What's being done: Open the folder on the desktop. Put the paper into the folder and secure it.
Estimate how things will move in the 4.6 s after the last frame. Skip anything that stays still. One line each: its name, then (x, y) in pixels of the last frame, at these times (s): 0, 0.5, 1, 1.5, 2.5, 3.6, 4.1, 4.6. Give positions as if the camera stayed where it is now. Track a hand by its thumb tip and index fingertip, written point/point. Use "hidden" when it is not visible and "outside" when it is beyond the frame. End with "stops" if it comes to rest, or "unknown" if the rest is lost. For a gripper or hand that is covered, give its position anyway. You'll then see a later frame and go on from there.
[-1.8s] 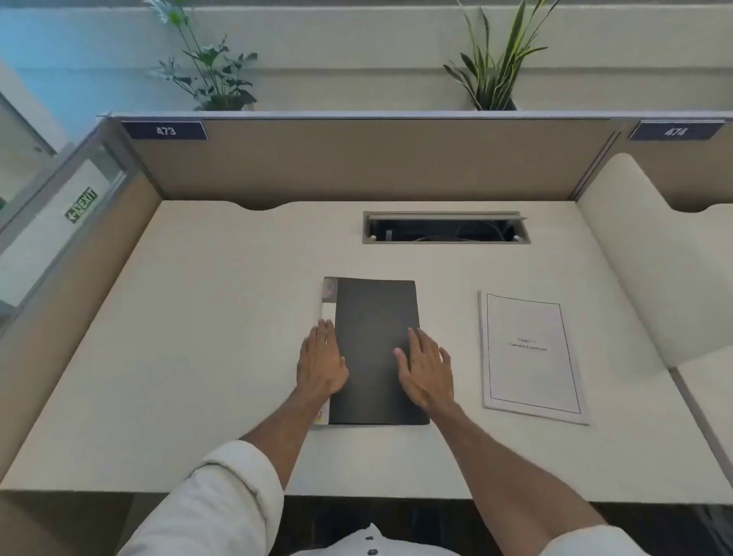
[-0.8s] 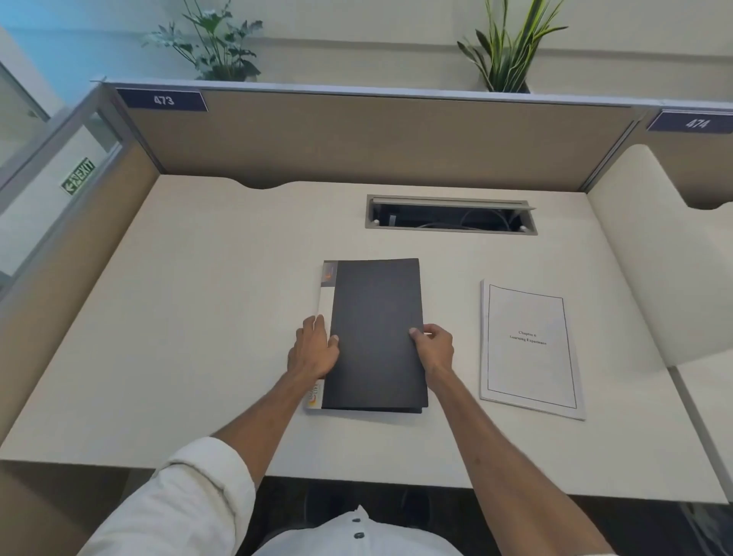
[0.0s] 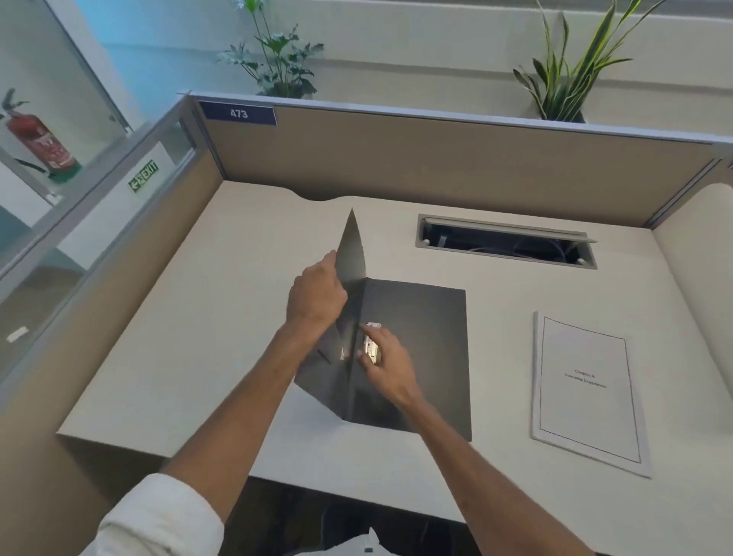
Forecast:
dark gray clip folder: (378, 347) (356, 343) stops
left hand: (330, 279)/(331, 258) (290, 303)/(264, 269) (288, 328)/(264, 308) (352, 340)/(343, 304) (370, 340)/(373, 325) (361, 324)/(375, 297) (449, 339)/(450, 314) (540, 377)/(533, 352)
right hand: (361, 351)/(362, 325) (347, 381)/(353, 342) (345, 381)/(352, 346) (389, 362)/(402, 329) (402, 369)/(416, 328) (404, 368)/(417, 330) (487, 369)/(496, 339) (619, 408)/(636, 390)

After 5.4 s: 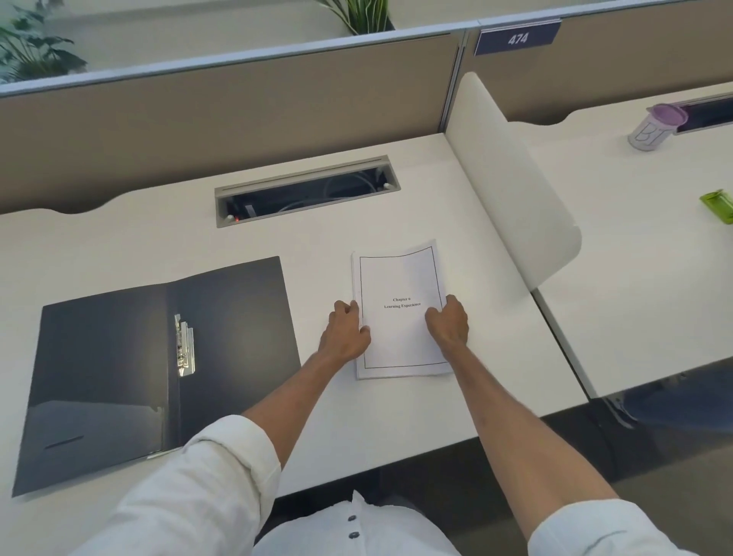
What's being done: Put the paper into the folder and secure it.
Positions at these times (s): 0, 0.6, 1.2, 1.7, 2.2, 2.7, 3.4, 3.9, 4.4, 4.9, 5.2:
stack of white printed paper: (400, 310) (370, 296) (257, 329) (238, 342) stops
left hand: (363, 327)/(351, 306) (308, 317)/(306, 298) (186, 365)/(202, 354) (157, 389)/(174, 379) (161, 390)/(175, 381) (164, 395)/(178, 388) (164, 396)/(170, 408) (206, 425)/(185, 366) (210, 421)/(187, 364) (210, 421)/(197, 366) (211, 420)/(197, 366)
right hand: (438, 314)/(446, 305) (406, 305)/(404, 300) (291, 331)/(289, 322) (267, 340)/(275, 326) (260, 331)/(278, 328) (272, 336)/(283, 329) (276, 332)/(283, 326) (236, 306)/(240, 286) (213, 292)/(221, 280) stops

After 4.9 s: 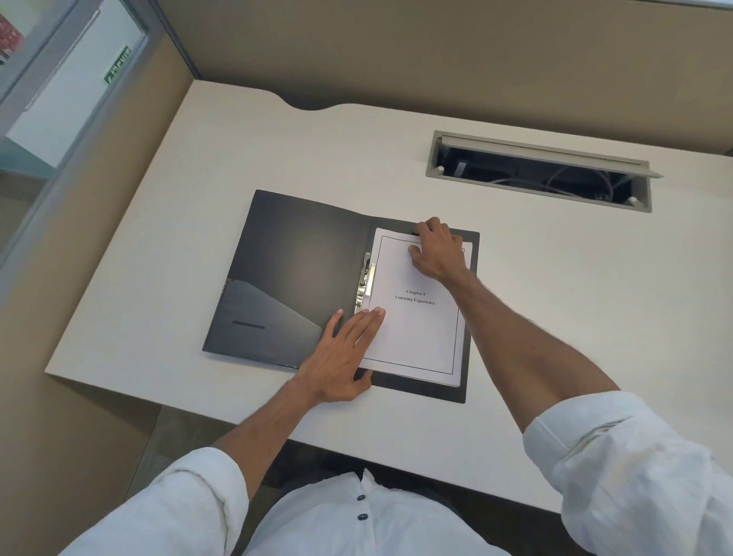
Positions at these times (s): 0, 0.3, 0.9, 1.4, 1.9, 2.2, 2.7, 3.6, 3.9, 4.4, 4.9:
left hand: (372, 371)/(378, 314) (373, 370)/(377, 314) (372, 365)/(370, 309) (355, 330)/(354, 322) (357, 335)/(356, 327) (356, 337)/(355, 330) (354, 336)/(354, 336) (353, 278)/(362, 249) (353, 272)/(370, 243) (359, 264)/(366, 260) (353, 295)/(355, 294)
right hand: (419, 246)/(423, 235) (420, 249)/(423, 237) (429, 248)/(431, 223) (483, 323)/(476, 314) (475, 340)/(470, 334) (471, 343)/(468, 335) (472, 342)/(468, 334) (403, 323)/(409, 285) stops

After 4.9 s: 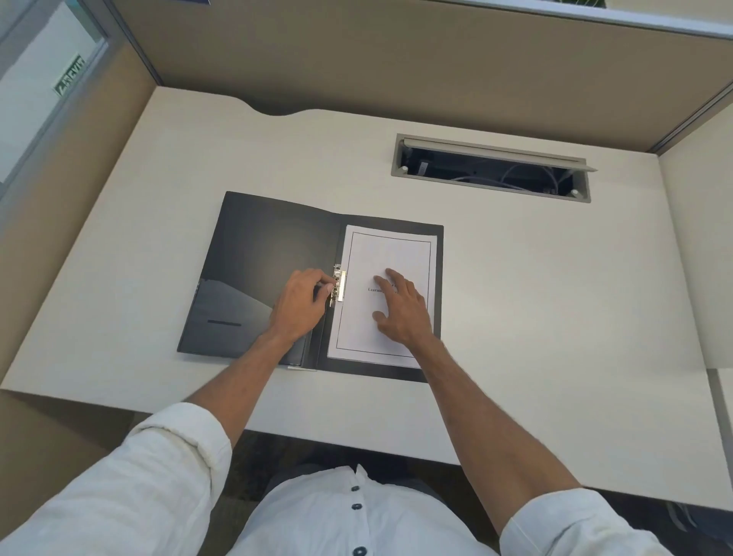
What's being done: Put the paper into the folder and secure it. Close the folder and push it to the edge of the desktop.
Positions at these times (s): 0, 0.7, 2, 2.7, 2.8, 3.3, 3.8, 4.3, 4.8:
dark gray clip folder: (321, 285) (321, 285) (321, 285) (318, 289) (319, 289) (347, 297) (396, 297) (394, 297) (386, 295)
left hand: (328, 286)/(330, 286) (336, 299)/(314, 256) (294, 290)/(280, 257) (186, 277)/(194, 263) (183, 274)/(196, 258) (297, 247)/(304, 217) (395, 294)/(391, 259) (370, 316)/(364, 280) (359, 317)/(353, 280)
right hand: (376, 311)/(380, 276) (376, 311)/(381, 275) (351, 301)/(353, 267) (265, 311)/(269, 268) (266, 311)/(272, 266) (332, 245)/(320, 250) (438, 277)/(433, 275) (431, 323)/(438, 293) (387, 319)/(397, 285)

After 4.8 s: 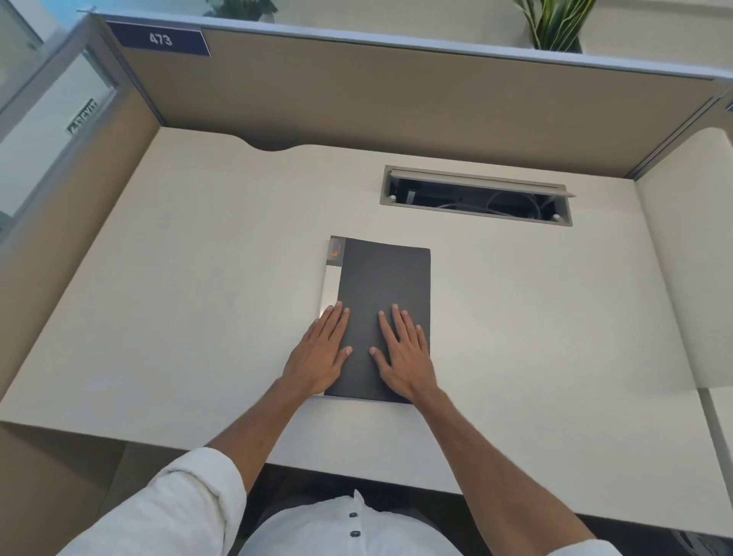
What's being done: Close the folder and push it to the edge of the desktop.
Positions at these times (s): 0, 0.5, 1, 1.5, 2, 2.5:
dark gray clip folder: (374, 319) (333, 291) (312, 250) (320, 211) (328, 197) (329, 194)
left hand: (348, 341)/(342, 305) (307, 314)/(301, 282) (287, 271)/(282, 241) (296, 228)/(293, 201) (306, 214)/(301, 188) (306, 212)/(303, 185)
right hand: (375, 343)/(385, 309) (336, 315)/(343, 282) (314, 270)/(321, 241) (320, 230)/(329, 204) (327, 215)/(336, 190) (328, 213)/(336, 188)

